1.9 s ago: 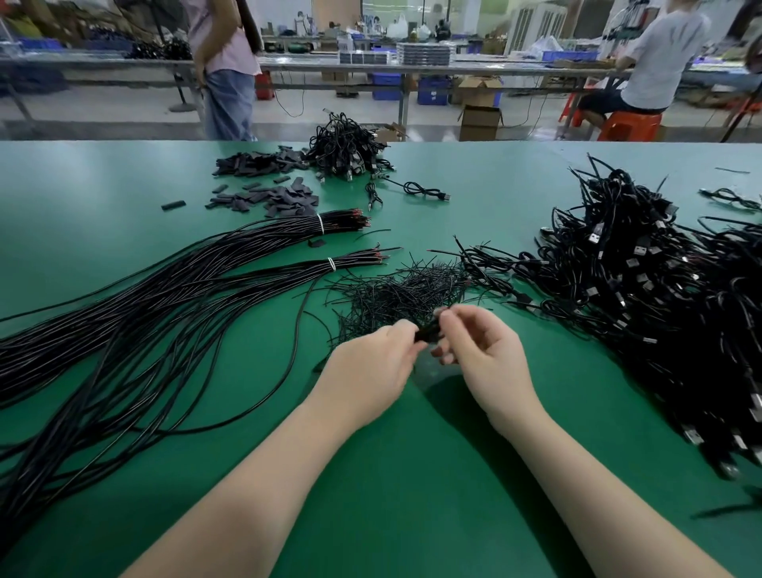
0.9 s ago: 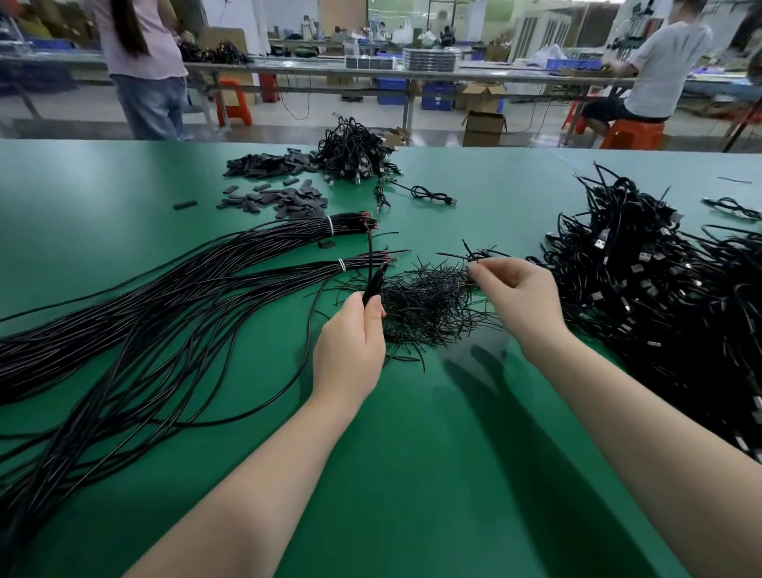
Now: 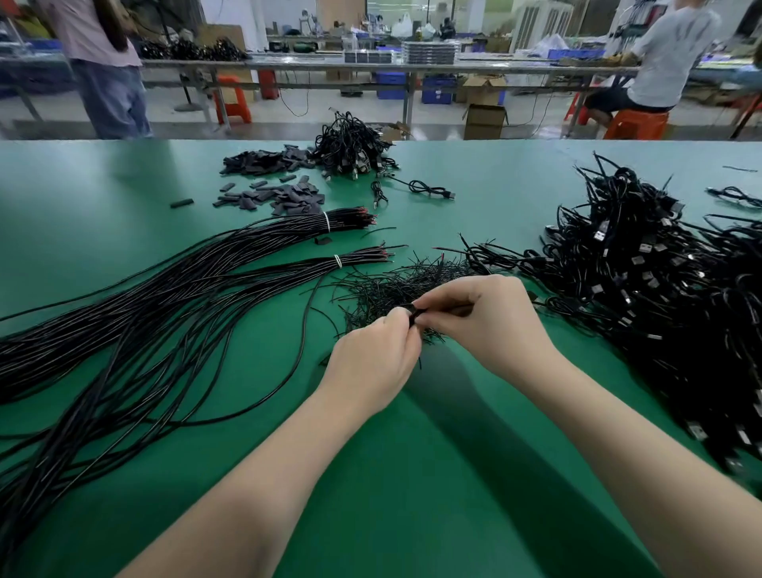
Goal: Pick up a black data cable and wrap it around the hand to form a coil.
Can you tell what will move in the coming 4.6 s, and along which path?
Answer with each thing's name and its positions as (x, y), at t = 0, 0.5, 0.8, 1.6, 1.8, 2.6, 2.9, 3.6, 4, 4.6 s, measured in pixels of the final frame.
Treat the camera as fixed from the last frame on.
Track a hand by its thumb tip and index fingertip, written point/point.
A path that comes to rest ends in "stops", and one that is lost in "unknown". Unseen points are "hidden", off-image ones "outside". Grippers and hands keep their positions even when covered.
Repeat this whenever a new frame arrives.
black USB data cable: (408, 317) (424, 335) (450, 355) (395, 316) (397, 314) (407, 324) stops
thin black twist tie: (414, 312) (430, 333) (448, 344) (411, 321) (412, 321) (412, 322) (416, 328) (422, 326) (425, 324) (421, 319)
left hand: (415, 320)/(400, 337) (425, 336)/(405, 340) (451, 352)/(429, 354) (394, 304)/(402, 307) (396, 303)/(400, 314) (403, 302)/(419, 313) (413, 309)/(428, 315) (418, 323)/(438, 324) (418, 325)/(437, 320) (414, 320)/(430, 316)
right hand: (421, 320)/(413, 306) (430, 336)/(430, 330) (443, 345)/(451, 343) (416, 318)/(414, 333) (405, 319)/(409, 328) (419, 323)/(420, 329) (426, 328)/(431, 336) (425, 332)/(436, 337) (430, 330)/(441, 337) (429, 323)/(435, 328)

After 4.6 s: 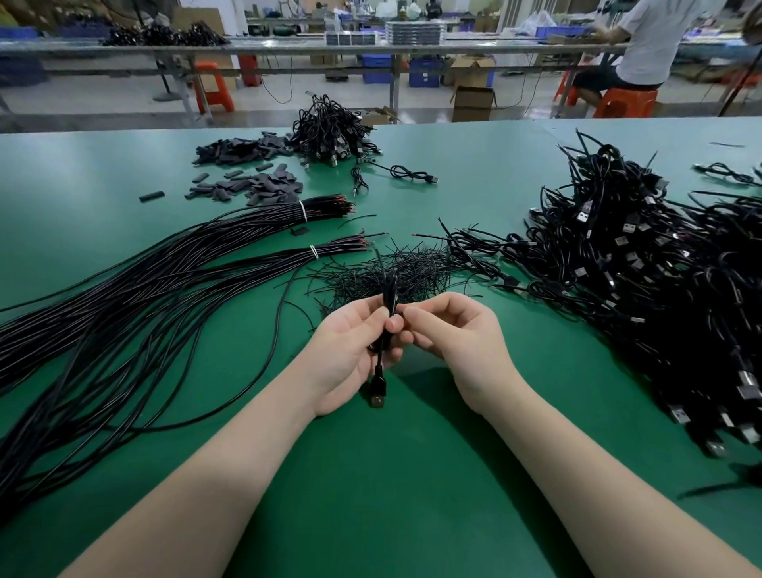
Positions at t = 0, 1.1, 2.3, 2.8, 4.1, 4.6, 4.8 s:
black USB data cable: (387, 319) (400, 325) (399, 313) (400, 310) (392, 325) (390, 320) (387, 316)
thin black twist tie: (396, 310) hidden hidden hidden (403, 325) (399, 318) (396, 312)
left hand: (390, 311)/(406, 306) (405, 333)/(408, 316) (402, 315)/(402, 299) (404, 313)/(403, 292) (402, 328)/(408, 305) (397, 320)/(401, 302) (398, 313)/(405, 302)
right hand: (405, 314)/(412, 318) (401, 321)/(398, 316) (405, 307)/(410, 313) (410, 302)/(412, 309) (402, 328)/(404, 341) (397, 326)/(404, 326) (406, 310)/(409, 315)

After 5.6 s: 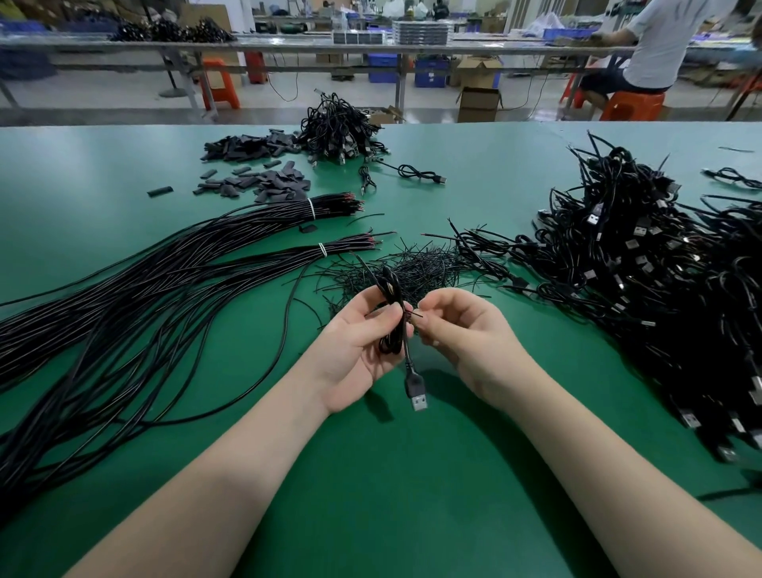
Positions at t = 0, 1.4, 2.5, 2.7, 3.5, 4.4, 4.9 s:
black USB data cable: (396, 315) (401, 312) (401, 305) (404, 303) (399, 304) (407, 304) outside
left hand: (403, 312)/(404, 291) (402, 307)/(407, 309) (410, 312)/(411, 290) (414, 315)/(413, 292) (399, 305)/(405, 289) (405, 311)/(404, 292) (399, 308)/(420, 302)
right hand: (413, 320)/(420, 308) (416, 304)/(410, 301) (412, 284)/(422, 312) (407, 299)/(409, 320) (423, 289)/(427, 292) (418, 300)/(416, 286) (715, 107)/(730, 84)

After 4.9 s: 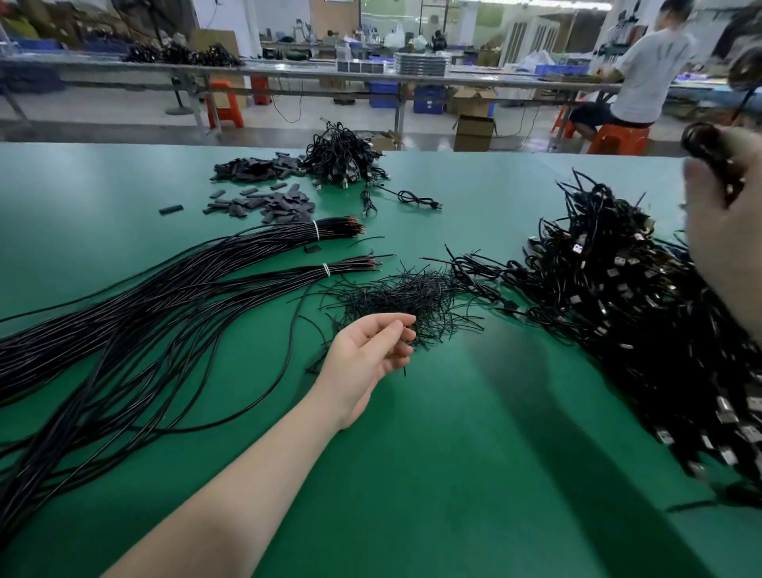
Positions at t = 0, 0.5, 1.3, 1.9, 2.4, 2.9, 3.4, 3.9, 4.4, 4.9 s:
black USB data cable: hidden hidden hidden hidden (285, 166) (459, 373) (394, 266) (494, 341) (443, 260) (409, 279)
left hand: (398, 326)/(418, 321) (369, 329)/(385, 309) (221, 268)/(232, 266) (225, 203)/(237, 197) (162, 328)/(195, 338) (359, 243)/(367, 233) (397, 215)/(427, 250) (411, 258)/(435, 310) (406, 244)/(434, 289) (415, 241)/(437, 277)
right hand: (674, 160)/(688, 139) (598, 233)/(623, 212) (439, 336)/(444, 325) (409, 328)/(415, 280) outside (481, 337)/(472, 263) (395, 271)/(376, 299) (433, 263)/(425, 292) (445, 244)/(424, 272) (451, 242)/(432, 261)

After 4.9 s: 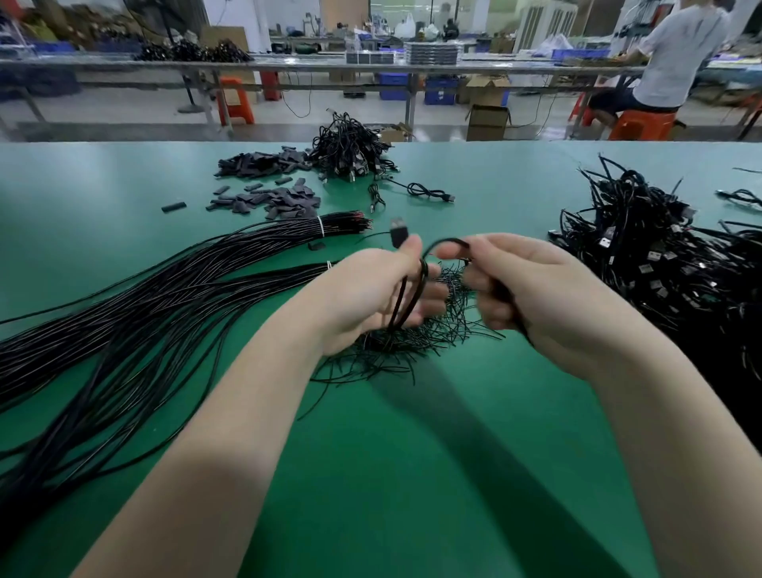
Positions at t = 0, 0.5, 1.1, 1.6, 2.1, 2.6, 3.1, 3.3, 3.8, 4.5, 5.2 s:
black USB data cable: (417, 280) (404, 264) (424, 284) (434, 317) (468, 358) (400, 309) (384, 295) (385, 298) (389, 300) (403, 315) (426, 333)
thin black twist tie: hidden hidden hidden hidden hidden hidden hidden (456, 331) (466, 325) (406, 321) (436, 336)
left hand: (423, 237)/(449, 277) (396, 207)/(425, 225) (429, 240)/(441, 263) (426, 237)/(403, 252) (465, 371)/(464, 340) (398, 309)/(398, 319) (375, 303)/(384, 317) (377, 303)/(387, 320) (379, 306)/(389, 317) (393, 318)/(390, 333) (423, 338)/(404, 352)
right hand: (465, 238)/(442, 260) (411, 278)/(417, 332) (393, 287)/(411, 303) (422, 305)/(433, 330) (447, 355)/(479, 383) (506, 270)/(470, 298) (446, 324)/(443, 321) (451, 326)/(449, 316) (465, 295)/(462, 296) (407, 326)/(414, 322) (429, 326)/(437, 327)

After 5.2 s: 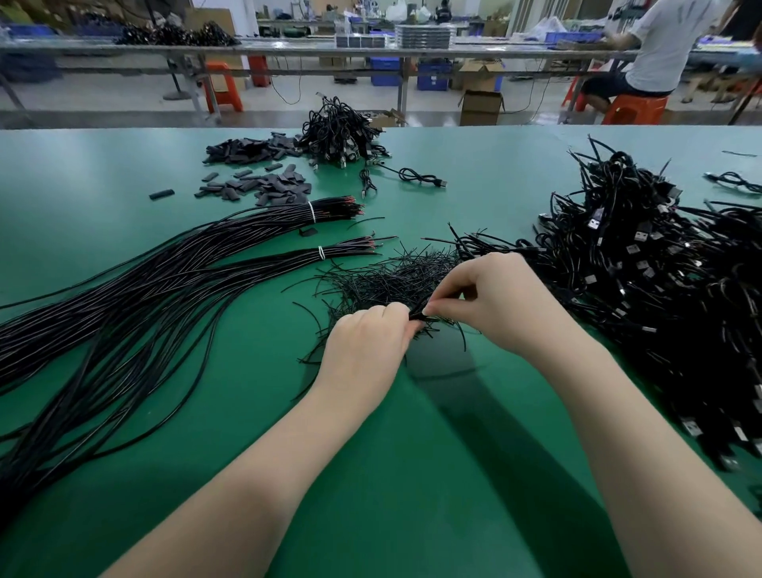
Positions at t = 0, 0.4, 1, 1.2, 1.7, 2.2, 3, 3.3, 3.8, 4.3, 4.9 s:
black USB data cable: (417, 315) (469, 356) (376, 282) (377, 284) (382, 292) (393, 296) (424, 313) (411, 309) (407, 311) (402, 312) (401, 312)
thin black twist tie: (426, 317) (464, 336) (386, 289) (386, 290) (395, 292) (399, 293) (432, 306) (426, 299) (419, 302) stops
left hand: (414, 320)/(395, 334) (459, 349)/(438, 356) (373, 284)/(390, 308) (373, 286)/(381, 277) (387, 286)/(391, 297) (386, 281)/(399, 296) (434, 322)/(437, 303) (424, 308)/(429, 303) (419, 311)/(422, 302) (409, 306)/(415, 301) (414, 306)/(407, 293)
right hand: (420, 308)/(428, 309) (470, 341)/(469, 333) (392, 291)/(387, 292) (393, 290)/(387, 294) (395, 296)/(395, 300) (401, 294)/(405, 293) (431, 317)/(428, 318) (417, 309)/(421, 310) (419, 306)/(418, 308) (410, 309)/(411, 306) (408, 297)/(415, 316)

